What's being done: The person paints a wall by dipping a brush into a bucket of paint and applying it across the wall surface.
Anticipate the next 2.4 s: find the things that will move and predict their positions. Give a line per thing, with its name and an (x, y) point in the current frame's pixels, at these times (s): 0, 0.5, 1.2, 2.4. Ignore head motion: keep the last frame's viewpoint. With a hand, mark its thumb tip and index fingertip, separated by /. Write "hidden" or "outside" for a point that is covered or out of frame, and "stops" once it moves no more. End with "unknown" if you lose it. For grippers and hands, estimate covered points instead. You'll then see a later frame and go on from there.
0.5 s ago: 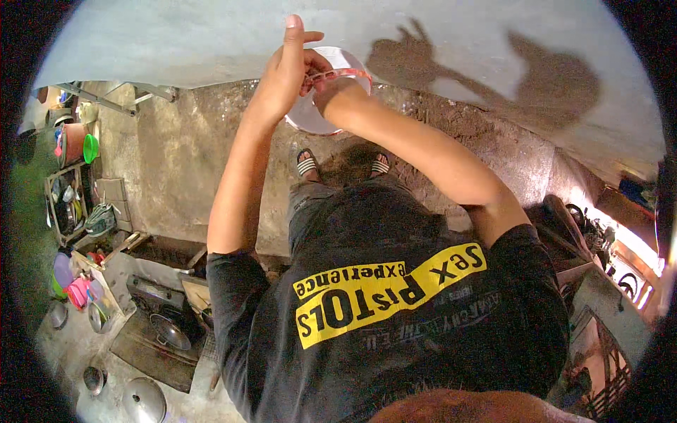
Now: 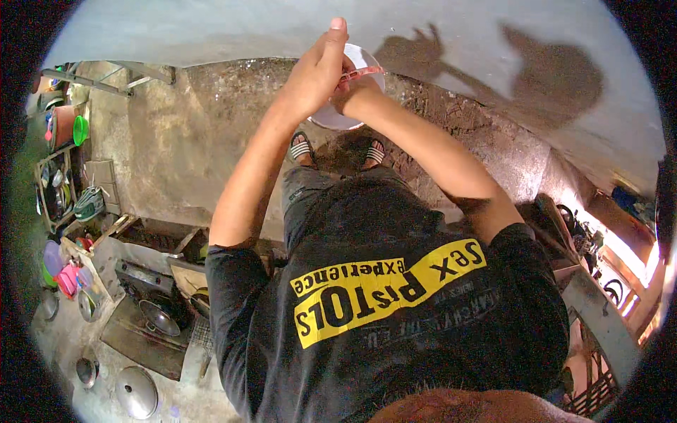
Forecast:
white paint bucket with red handle: (344, 88) (365, 92) (413, 107) (400, 96)
left hand: (337, 24)/(349, 43) (366, 26)/(367, 46) (404, 38)/(402, 50) (374, 35)/(373, 49)
right hand: (326, 82)/(318, 71) (343, 83)/(335, 68) (420, 115)/(422, 114) unknown

